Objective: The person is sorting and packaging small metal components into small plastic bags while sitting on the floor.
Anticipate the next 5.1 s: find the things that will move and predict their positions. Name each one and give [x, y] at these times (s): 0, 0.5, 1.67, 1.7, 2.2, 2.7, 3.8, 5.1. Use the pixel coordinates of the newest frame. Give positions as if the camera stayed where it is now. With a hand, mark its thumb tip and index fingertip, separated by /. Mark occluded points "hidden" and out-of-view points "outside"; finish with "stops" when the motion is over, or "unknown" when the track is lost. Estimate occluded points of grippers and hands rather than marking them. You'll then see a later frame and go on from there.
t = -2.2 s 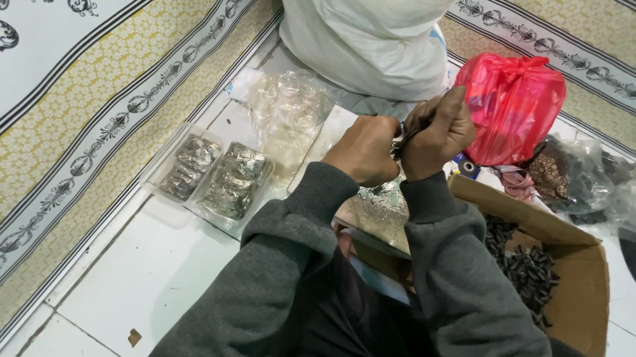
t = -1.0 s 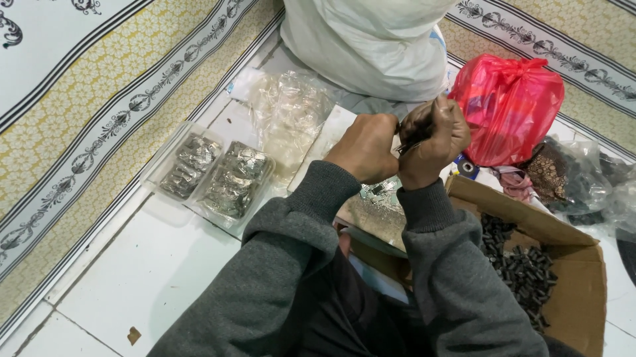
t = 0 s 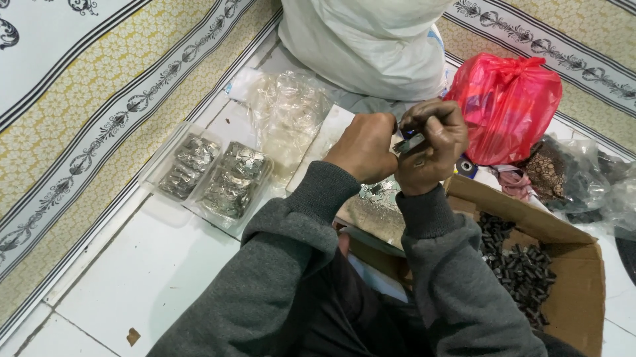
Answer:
small clear plastic bag: hidden hidden hidden hidden hidden [387, 136] [349, 133] [395, 153]
left hand: [388, 158]/[389, 142] [386, 157]/[386, 144] [376, 152]/[384, 148] [374, 150]/[385, 147] [372, 145]/[393, 124] [371, 142]/[389, 111] [329, 121]/[340, 102] [383, 155]/[393, 136]
right hand: [432, 119]/[422, 120] [469, 106]/[422, 119] [447, 88]/[425, 98] [444, 89]/[424, 98] [385, 142]/[398, 115] [412, 140]/[416, 138] [329, 172]/[336, 145] [376, 160]/[380, 167]

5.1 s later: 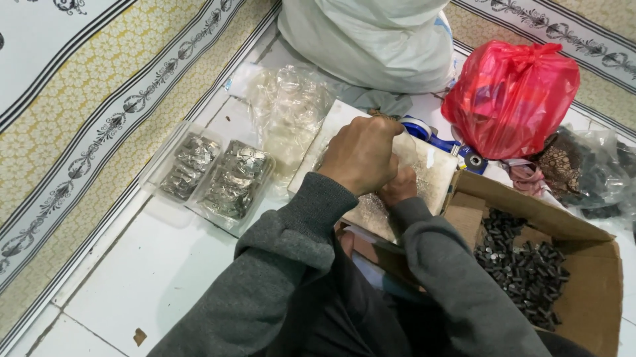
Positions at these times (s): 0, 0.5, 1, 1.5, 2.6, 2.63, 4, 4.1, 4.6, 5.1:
small clear plastic bag: [397, 151] [401, 150] [407, 150] [404, 146] [401, 144] [401, 144] [380, 127] [381, 129] [382, 135] [387, 137]
handful of small metal plates: hidden [412, 172] [456, 140] [427, 134] [419, 146] [418, 146] hidden hidden hidden hidden
handful of small metal plates: hidden hidden hidden hidden hidden hidden [376, 184] [376, 181] [386, 177] [395, 174]
left hand: [384, 154]/[396, 133] [383, 154]/[397, 134] [384, 155]/[402, 134] [390, 159]/[402, 132] [388, 157]/[398, 129] [388, 157]/[397, 129] [368, 130]/[375, 104] [369, 134]/[376, 108] [370, 135]/[376, 108] [373, 140]/[380, 114]
right hand: [379, 157]/[384, 163] [420, 144]/[416, 152] [486, 107]/[462, 128] [450, 94]/[445, 120] [453, 122]/[441, 116] [453, 124]/[442, 115] [375, 194]/[411, 171] [362, 188]/[398, 164] [360, 175]/[369, 172] [367, 171]/[375, 172]

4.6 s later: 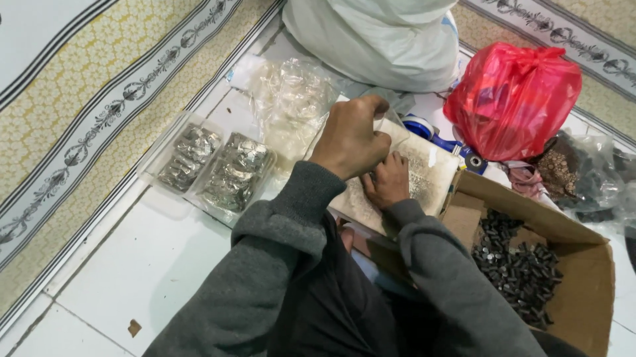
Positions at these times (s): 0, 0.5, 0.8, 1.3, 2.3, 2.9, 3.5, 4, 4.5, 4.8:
small clear plastic bag: [392, 134] [396, 136] [397, 137] [404, 142] [401, 144] [405, 142] [401, 143] [398, 137] stops
handful of small metal plates: [390, 176] [399, 172] [404, 171] [415, 172] [427, 131] [427, 128] [411, 130] hidden hidden hidden
left hand: [380, 133]/[386, 106] [383, 138]/[390, 112] [385, 140]/[393, 114] [390, 145]/[399, 120] [403, 159]/[405, 124] [391, 149]/[401, 127] [386, 148]/[398, 122] [385, 141]/[396, 110] [379, 140]/[389, 111] [382, 142]/[390, 114]
right hand: [363, 172]/[373, 170] [371, 169]/[379, 170] [411, 139]/[402, 157] [430, 142]/[419, 158] [455, 87]/[446, 117] [462, 103]/[442, 111] [459, 127]/[462, 96] [480, 113]/[467, 117] [377, 193]/[394, 157] [376, 182]/[388, 162]

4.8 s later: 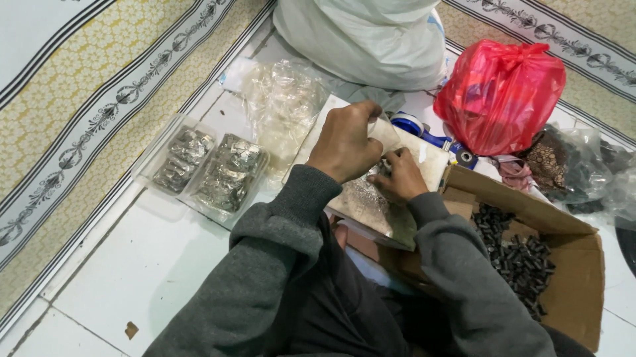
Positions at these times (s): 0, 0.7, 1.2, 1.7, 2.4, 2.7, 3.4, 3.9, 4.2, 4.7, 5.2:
small clear plastic bag: [383, 134] [384, 136] [387, 137] [383, 137] [386, 135] [389, 138] [388, 141] [386, 142] [389, 144] [397, 149] [390, 154]
pinch of small metal plates: [381, 172] [390, 171] [413, 135] [379, 126] hidden hidden hidden hidden hidden hidden hidden
pinch of small metal plates: hidden hidden [376, 182] [376, 182] [376, 182] [377, 181] [384, 182] [388, 178] [404, 167] [426, 144] [406, 146]
left hand: [371, 139]/[379, 111] [372, 141]/[380, 112] [373, 143]/[383, 113] [373, 144]/[385, 117] [374, 140]/[382, 111] [380, 143]/[385, 114] [378, 148]/[386, 120] [376, 150]/[384, 120] [378, 150]/[387, 122] [387, 154]/[398, 125] [387, 151]/[395, 125]
right hand: [369, 180]/[381, 160] [384, 171]/[389, 163] [416, 142]/[421, 126] [383, 129]/[381, 117] [392, 171]/[393, 157] [361, 186]/[377, 169] [375, 188]/[380, 170] [378, 179]/[382, 174] [402, 166]/[407, 165] [410, 148]/[414, 132] [390, 145]/[388, 134]

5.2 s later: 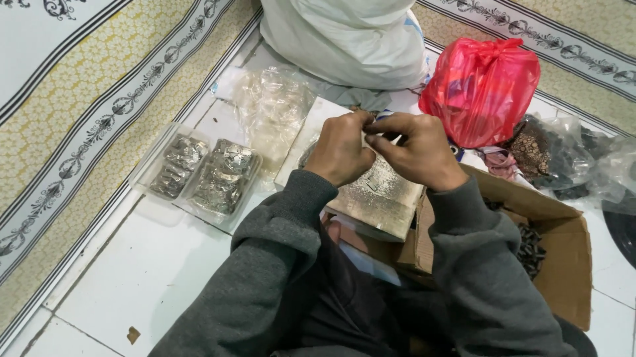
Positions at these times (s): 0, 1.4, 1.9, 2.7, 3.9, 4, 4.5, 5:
small clear plastic bag: [372, 149] [365, 141] [375, 144] [376, 174] [376, 174] [377, 171] [389, 174] [395, 171]
left hand: [368, 146]/[374, 121] [356, 152]/[364, 120] [362, 149]/[372, 117] [360, 140]/[355, 139] [370, 163]/[363, 156] [380, 160]/[363, 168] [377, 160]/[374, 156] [371, 155]/[373, 157]
right hand: [371, 139]/[368, 129] [367, 180]/[369, 173] [399, 142]/[400, 128] [410, 143]/[407, 130] [392, 178]/[395, 167] [392, 166]/[394, 162] [395, 168]/[403, 165] [393, 168]/[396, 164]

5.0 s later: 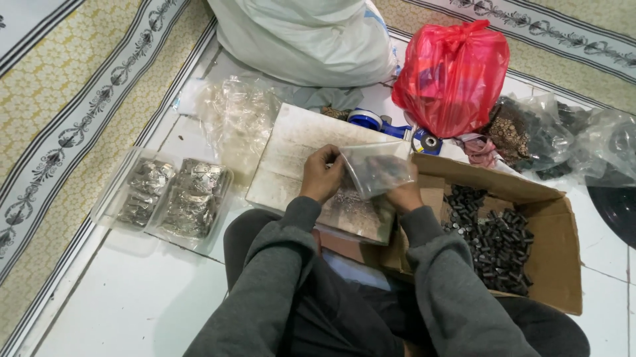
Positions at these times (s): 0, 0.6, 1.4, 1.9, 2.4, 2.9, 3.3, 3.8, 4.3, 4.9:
small clear plastic bag: [370, 172] [365, 189] [365, 176] [362, 172] [359, 168] [358, 179] [358, 181] [360, 178] stops
left hand: [342, 158]/[346, 159] [345, 203]/[351, 192] [356, 177]/[348, 181] [351, 179]/[341, 190] [353, 179]/[345, 176] [354, 215]/[350, 216] [350, 220]/[350, 208] [349, 198]/[344, 200] [339, 202]/[336, 212] [350, 223]/[359, 200]
right hand: [368, 169]/[370, 163] [378, 216]/[374, 193] [378, 181]/[380, 183] [370, 187]/[369, 184] [375, 173]/[379, 173] [366, 215]/[370, 215] [369, 226]/[361, 205] [377, 198]/[386, 188] [372, 208]/[370, 200] [364, 208]/[361, 202]

